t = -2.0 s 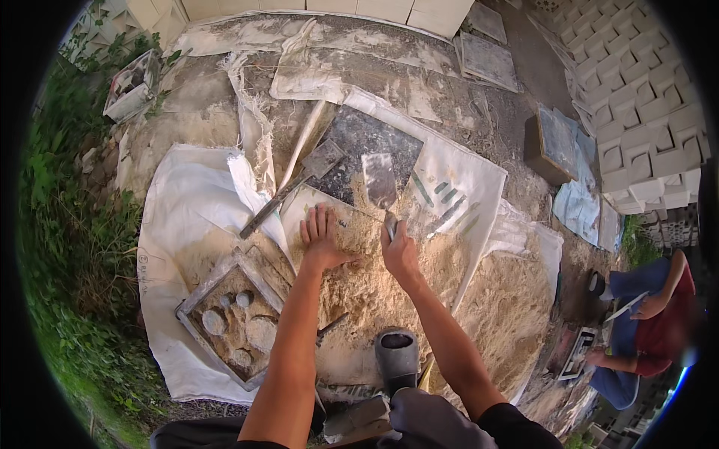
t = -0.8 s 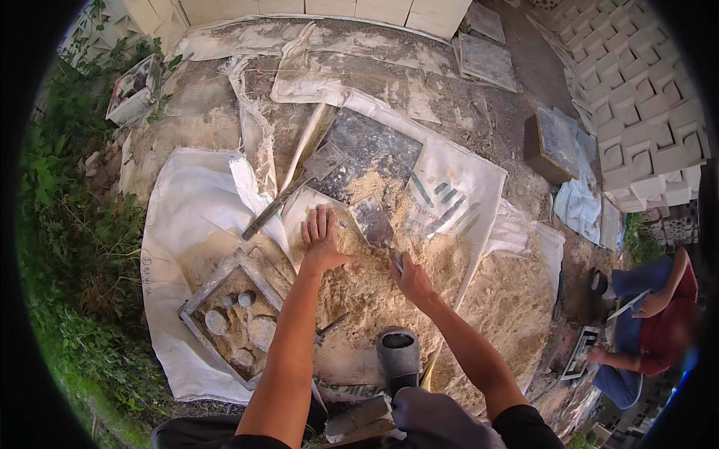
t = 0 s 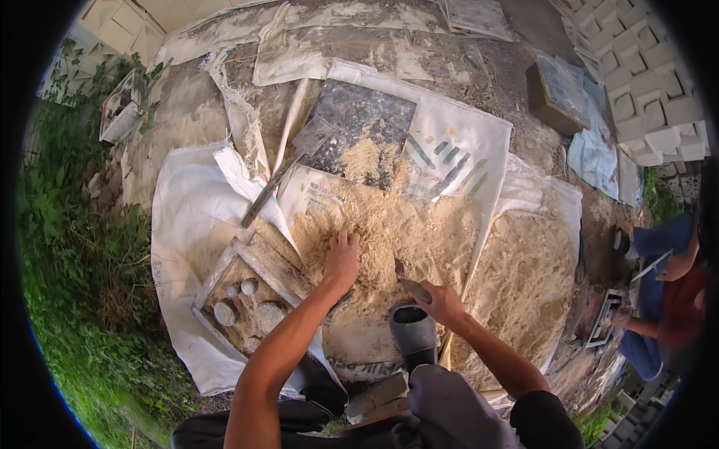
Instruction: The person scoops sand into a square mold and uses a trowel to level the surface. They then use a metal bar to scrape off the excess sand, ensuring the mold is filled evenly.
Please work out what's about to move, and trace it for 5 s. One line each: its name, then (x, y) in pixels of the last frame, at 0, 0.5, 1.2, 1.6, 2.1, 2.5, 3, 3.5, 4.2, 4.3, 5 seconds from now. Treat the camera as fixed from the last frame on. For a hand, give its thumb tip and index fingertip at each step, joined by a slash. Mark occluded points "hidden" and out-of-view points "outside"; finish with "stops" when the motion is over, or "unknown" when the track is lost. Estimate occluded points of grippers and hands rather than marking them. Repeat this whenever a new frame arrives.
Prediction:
metal trowel with gray handle: (401, 275) (398, 204) (375, 171) (368, 155) (370, 189) (371, 185) (377, 201) (386, 146) (422, 209) (435, 192) (439, 192)
left hand: (351, 263)/(355, 235) (350, 186)/(340, 168) (347, 212)/(322, 186) (356, 249)/(320, 198) (355, 250)/(321, 197) (357, 249)/(321, 195) (355, 250)/(320, 196) (354, 250)/(320, 196) (339, 217)/(337, 201) (338, 215)/(338, 205) (352, 177)/(339, 159)
right hand: (417, 299)/(423, 288) (408, 235)/(417, 231) (387, 198)/(400, 200) (376, 198)/(391, 199) (378, 218)/(395, 218) (382, 216)/(397, 215) (383, 233)/(399, 234) (391, 177)/(405, 179) (423, 247)/(433, 250) (434, 229)/(443, 226) (397, 195)/(396, 182)

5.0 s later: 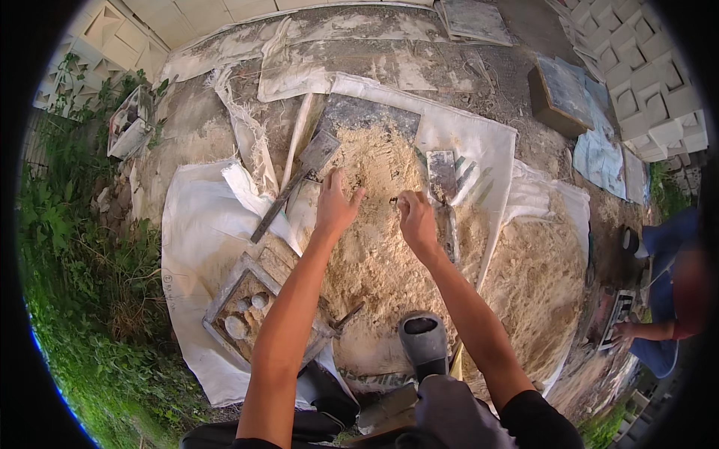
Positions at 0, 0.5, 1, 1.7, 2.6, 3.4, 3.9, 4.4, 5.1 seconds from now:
metal trowel with gray handle: (446, 200) (446, 200) (446, 200) (419, 153) (391, 200) (427, 160) (385, 160) (380, 192) (472, 194)
left hand: (358, 188)/(345, 171) (356, 245)/(357, 236) (368, 206)/(363, 203) (377, 258)/(334, 215) (377, 262)/(335, 214) (377, 262)/(335, 214) (377, 261)/(334, 214) (377, 262)/(335, 214) (384, 246)/(352, 214)
right hand: (404, 204)/(402, 192) (390, 280)/(380, 269) (378, 227)/(382, 212) (426, 210)/(433, 207) (411, 242)/(424, 242) (427, 216)/(440, 223) (398, 218)/(412, 225) (398, 246)/(413, 248) (459, 246)/(472, 231)

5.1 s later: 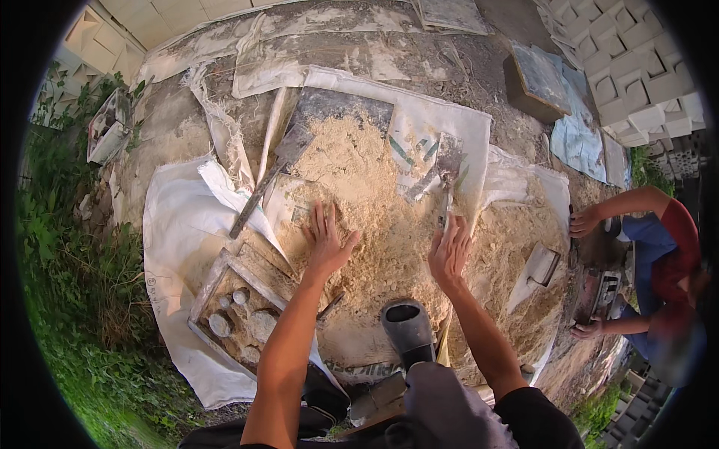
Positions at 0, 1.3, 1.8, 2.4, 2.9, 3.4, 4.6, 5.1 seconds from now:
metal trowel with gray handle: (448, 180) (448, 181) (448, 181) (448, 181) (449, 180) (358, 185) (385, 171) (349, 160)
left hand: (362, 235)/(329, 205) (331, 261)/(312, 248) (341, 224)/(331, 211) (329, 173)/(318, 168) (343, 196)/(343, 182) (351, 241)/(310, 209) (355, 257)/(314, 215) (356, 256)/(316, 212)
right hand: (438, 233)/(450, 217) (357, 256)/(341, 240) (376, 237)/(379, 221) (361, 170)/(368, 159) (441, 200)/(457, 198) (371, 215)/(379, 198) (393, 194)/(406, 192) (356, 181)/(370, 186)

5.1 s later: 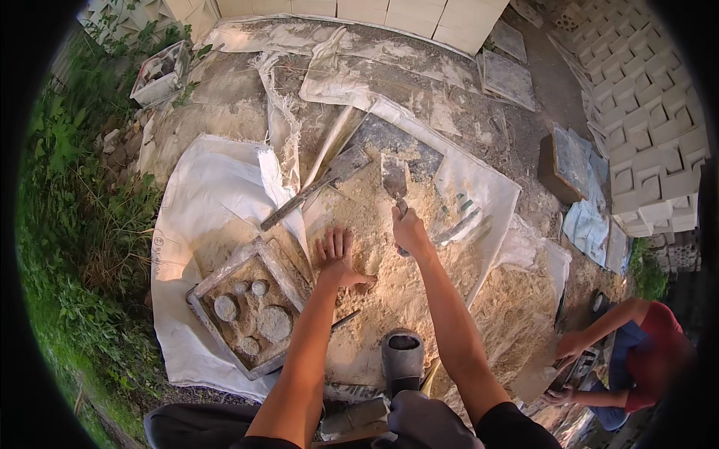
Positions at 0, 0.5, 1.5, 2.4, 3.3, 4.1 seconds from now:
metal trowel with gray handle: (398, 193) (382, 217) (448, 170) (423, 218) (420, 222) (421, 271)
right hand: (399, 213)/(407, 221) (386, 247)/(398, 248) (452, 197)/(459, 190) (451, 241)/(452, 227) (439, 252)/(443, 233) (413, 305)/(421, 297)

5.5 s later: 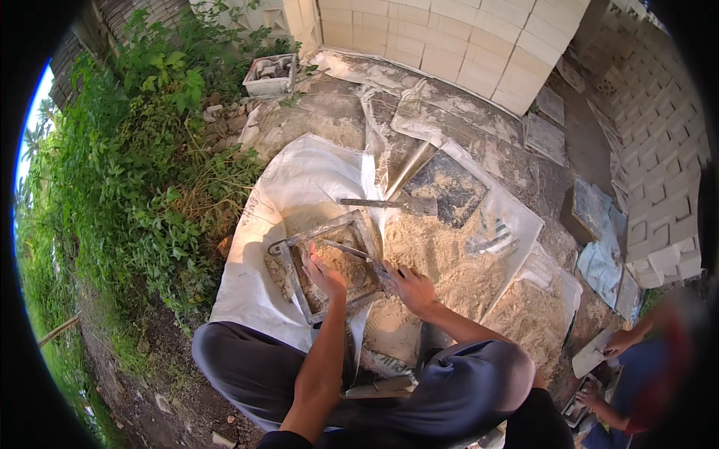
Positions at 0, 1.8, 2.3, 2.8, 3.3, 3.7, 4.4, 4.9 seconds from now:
metal trowel with gray handle: (362, 256) (386, 254) (408, 237) (466, 289) (466, 290) (463, 292) (464, 291) (466, 258)
left hand: (314, 257)/(311, 246) (354, 228)/(349, 218) (320, 260)/(302, 252) (347, 235)/(330, 222) (348, 275)/(343, 255) (323, 265)/(309, 249) (350, 235)/(349, 216) (401, 264)/(403, 247)
right hand: (390, 285)/(387, 263) (403, 276)/(405, 258) (434, 269)/(432, 246) (470, 313)/(479, 303) (466, 313)/(474, 307) (467, 314)/(474, 310) (455, 316)/(458, 319) (466, 284)/(475, 276)

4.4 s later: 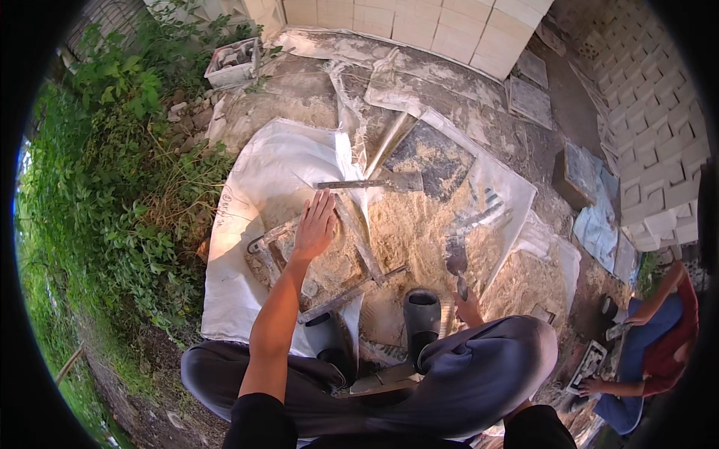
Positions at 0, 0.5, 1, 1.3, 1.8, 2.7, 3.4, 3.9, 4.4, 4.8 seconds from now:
metal trowel with gray handle: (458, 267) (462, 230) (424, 258) (431, 260) (369, 252) (437, 240) (431, 258) stops
metal bar with flat rectangular head: (372, 183) (372, 183) (372, 183) (372, 183) (372, 183) (372, 183) (380, 198) (394, 200) (405, 194) (446, 191)
left hand: (329, 222)/(327, 202) (388, 247)/(388, 228) (376, 264)/(372, 258) (388, 248)/(383, 246) (284, 266)/(276, 259) (326, 239)/(305, 225) (324, 275)/(308, 258) (320, 250)/(301, 233) (318, 248)/(298, 232) (307, 260)/(284, 249)
right hand: (451, 294)/(455, 296) (460, 260)/(468, 250) (428, 283)/(432, 276) (435, 278)/(440, 277) (393, 262)/(396, 257) (444, 257)/(448, 250) (379, 199)/(376, 193) (382, 196)/(379, 211) (401, 191)/(398, 193) (437, 190)/(439, 194)

